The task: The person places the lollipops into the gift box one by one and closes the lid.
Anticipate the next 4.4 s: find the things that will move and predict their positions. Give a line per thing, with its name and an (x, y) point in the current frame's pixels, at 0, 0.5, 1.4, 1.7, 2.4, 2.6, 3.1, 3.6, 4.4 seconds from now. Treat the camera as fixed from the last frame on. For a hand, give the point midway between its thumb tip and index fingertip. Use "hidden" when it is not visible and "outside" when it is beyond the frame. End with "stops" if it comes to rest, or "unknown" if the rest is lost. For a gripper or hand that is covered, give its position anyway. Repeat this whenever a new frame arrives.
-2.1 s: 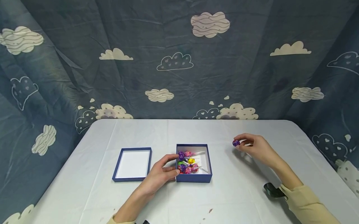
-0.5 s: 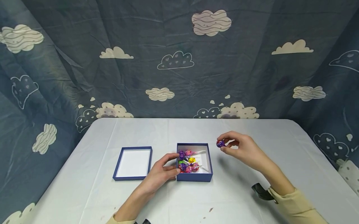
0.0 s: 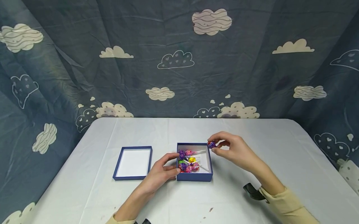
purple lollipop: (212, 145) (199, 149) (188, 157) (187, 159) stops
left hand: (186, 161) (185, 161) (186, 161) (186, 161) (186, 161) (186, 161) (184, 160) (177, 159) (133, 160)
right hand: (215, 145) (202, 150) (192, 157) (192, 159) (192, 159) (191, 157) (197, 151) (196, 158) (161, 170)

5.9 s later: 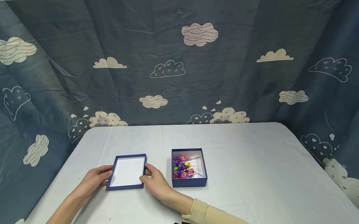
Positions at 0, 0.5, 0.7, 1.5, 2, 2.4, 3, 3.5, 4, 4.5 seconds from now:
blue gift box lid: (127, 172) (127, 171) (126, 171) (124, 165) (130, 160) (137, 157) (151, 153) (164, 153) (172, 150) (176, 146)
left hand: (119, 168) (117, 168) (116, 168) (113, 161) (117, 155) (125, 152) (139, 152) (151, 153) (160, 149) (164, 148)
right hand: (149, 169) (148, 169) (147, 168) (146, 162) (152, 158) (162, 154) (178, 152) (188, 152) (197, 148) (201, 146)

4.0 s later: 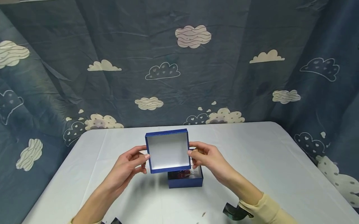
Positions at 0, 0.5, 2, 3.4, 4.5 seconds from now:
blue gift box lid: (168, 151) (172, 146) (185, 153) (184, 163) hidden
left hand: (156, 150) (159, 149) (173, 151) (174, 161) unknown
right hand: (192, 148) (197, 146) (207, 148) (204, 157) unknown

